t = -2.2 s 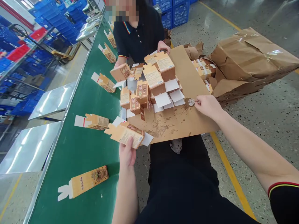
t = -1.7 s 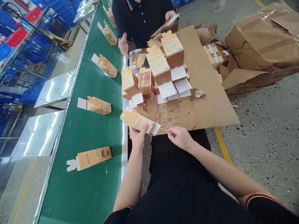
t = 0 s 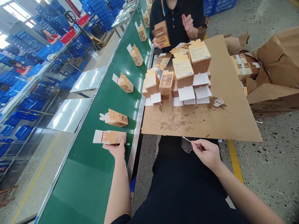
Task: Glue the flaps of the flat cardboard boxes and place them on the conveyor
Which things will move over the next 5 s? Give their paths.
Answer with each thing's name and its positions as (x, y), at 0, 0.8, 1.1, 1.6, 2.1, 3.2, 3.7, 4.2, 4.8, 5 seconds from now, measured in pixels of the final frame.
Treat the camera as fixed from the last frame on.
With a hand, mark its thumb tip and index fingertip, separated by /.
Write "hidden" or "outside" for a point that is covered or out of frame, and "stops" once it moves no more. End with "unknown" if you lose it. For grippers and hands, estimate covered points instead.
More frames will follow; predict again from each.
glue swab: (187, 140) (205, 137) (208, 135) (220, 130) (221, 119) (172, 131) (179, 139) (181, 146) (185, 141) (185, 142)
orange printed carton: (112, 138) (127, 83) stops
orange printed carton: (151, 82) (153, 76) (155, 76) (145, 121) (151, 119) (157, 119) (160, 122) (162, 123) (114, 126) (115, 123)
left hand: (125, 134)/(106, 140) (151, 79)/(144, 82) (158, 87)/(149, 81) (144, 131)/(133, 120) (147, 123)/(145, 121) (162, 125)/(152, 117) (166, 128)/(152, 121) (167, 127)/(151, 121) (127, 126)/(113, 129) (128, 125)/(115, 127)
right hand: (193, 142)/(191, 147) (209, 141)/(207, 144) (212, 139)/(210, 142) (224, 134)/(222, 137) (227, 123)/(224, 125) (175, 133)/(176, 139) (182, 142)/(181, 148) (186, 149)/(185, 154) (188, 143)/(188, 147) (189, 144)/(189, 149)

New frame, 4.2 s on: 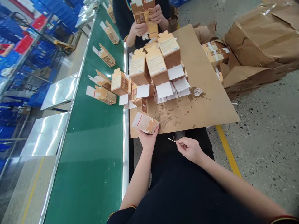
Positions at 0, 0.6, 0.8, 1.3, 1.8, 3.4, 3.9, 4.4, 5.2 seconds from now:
glue swab: (173, 141) (175, 136) (175, 136) (191, 133) (198, 129) (172, 131) (178, 137) (182, 137) (198, 116)
orange printed carton: (146, 124) (99, 138) (101, 134) (103, 59) stops
orange printed carton: (120, 82) (120, 82) (120, 82) (120, 82) (118, 82) (152, 119) (157, 123) (150, 128) (87, 128)
left hand: (157, 126)/(140, 123) (116, 134)/(101, 140) (117, 132)/(103, 137) (105, 127)/(89, 129) (117, 83)/(116, 86) (160, 125)/(150, 118) (166, 131)/(150, 123) (158, 133)/(142, 127) (105, 96)/(104, 96)
right hand: (178, 143)/(178, 148) (178, 136)/(179, 140) (180, 138)/(180, 142) (194, 134)/(193, 138) (202, 132)/(200, 135) (175, 134)/(176, 140) (183, 140)/(181, 145) (187, 139)/(186, 144) (201, 118)/(201, 122)

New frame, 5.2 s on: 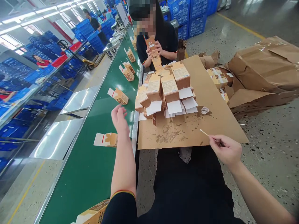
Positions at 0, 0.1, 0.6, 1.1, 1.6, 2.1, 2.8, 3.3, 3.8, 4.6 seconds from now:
glue swab: (205, 134) (209, 128) (211, 111) (210, 114) (178, 142) (187, 152) (186, 150) (198, 148) (204, 143) (210, 111)
orange printed carton: (142, 96) (142, 96) (122, 104) (156, 134) (159, 133) (166, 135) (119, 134) (114, 125) (120, 116) (120, 116)
orange printed carton: (154, 87) (154, 87) (154, 87) (154, 87) (154, 87) (154, 87) (154, 87) (154, 87) (153, 105) (152, 133)
left hand: (120, 108)/(119, 108) (133, 93)/(132, 98) (123, 106)/(120, 103) (162, 138)/(154, 130) (166, 136)/(153, 130) (174, 139)/(158, 134) (129, 131)/(114, 135) (127, 115)/(111, 114) unknown
right hand: (209, 136)/(208, 140) (214, 132)/(212, 135) (214, 115)/(213, 117) (208, 118)/(208, 120) (181, 145)/(182, 151) (192, 156)/(191, 161) (191, 152)/(191, 156) (201, 150)/(201, 154) (209, 146)/(208, 150) (209, 111)/(212, 115)

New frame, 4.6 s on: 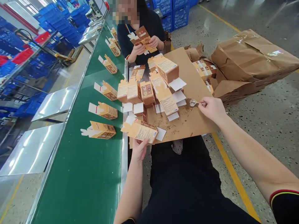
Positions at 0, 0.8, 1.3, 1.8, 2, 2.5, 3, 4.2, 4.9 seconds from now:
glue swab: (197, 103) (166, 136) (176, 141) (182, 142) (180, 139) (195, 133) (199, 107) (185, 117) (169, 144)
orange printed carton: (143, 131) (146, 127) (154, 129) (109, 148) (93, 158) (110, 91) stops
orange printed carton: (166, 100) (166, 100) (166, 100) (166, 100) (166, 100) (166, 100) (169, 122) (143, 129) (150, 132)
left hand: (147, 138)/(140, 128) (155, 133)/(142, 126) (162, 136)/(146, 132) (125, 146)/(105, 148) (106, 156)/(83, 163) (163, 119)/(156, 116) (169, 134)/(165, 124) (154, 133)/(143, 127) (160, 136)/(144, 130)
right hand: (197, 103)/(199, 106) (169, 137)/(171, 142) (181, 144)/(181, 149) (186, 144)/(185, 148) (184, 141)/(184, 145) (198, 136)/(198, 139) (202, 110)/(201, 113) (188, 119)/(187, 121) (174, 147)/(174, 152)

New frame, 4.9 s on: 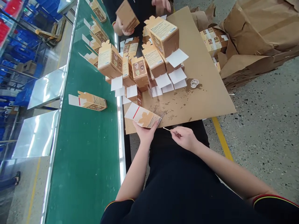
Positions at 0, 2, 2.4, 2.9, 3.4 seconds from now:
glue swab: (167, 129) (200, 101) (198, 84) (165, 121) (166, 128)
orange printed carton: (145, 117) (73, 76) stops
orange printed carton: (110, 59) (83, 58) (135, 116) (139, 116) (146, 118)
left hand: (158, 121)/(141, 115) (84, 63)/(89, 67) (140, 122)/(136, 114) (151, 121)/(137, 113) (158, 123)/(144, 116)
right hand: (171, 132)/(172, 137) (204, 104)/(202, 108) (199, 85)/(200, 89) (168, 123)/(169, 129) (171, 129)/(172, 136)

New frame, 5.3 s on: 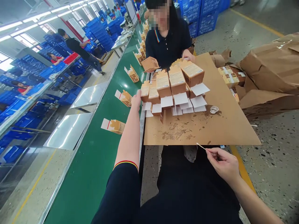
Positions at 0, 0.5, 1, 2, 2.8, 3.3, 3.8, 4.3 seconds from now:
glue swab: (201, 147) (228, 140) (216, 110) (184, 144) (195, 152) (197, 145) (204, 143) (223, 123)
orange printed carton: (145, 91) (132, 119) (164, 129) (170, 131) (169, 132) (114, 134) (114, 124) (114, 124)
orange printed carton: hidden hidden hidden hidden (145, 93) (145, 93) (145, 93) (124, 100)
left hand: (141, 89)/(140, 93) (131, 125)/(131, 123) (170, 137)/(161, 127) (175, 137)/(165, 130) (171, 139)/(156, 131) (124, 136)/(108, 137) (141, 92)/(138, 94) (128, 106)/(124, 103)
right hand: (206, 150)/(205, 153) (232, 144)/(231, 146) (219, 111)/(218, 114) (189, 148)/(190, 155) (201, 156)/(199, 160) (201, 147)/(201, 152) (207, 146)/(206, 150) (226, 127)/(226, 132)

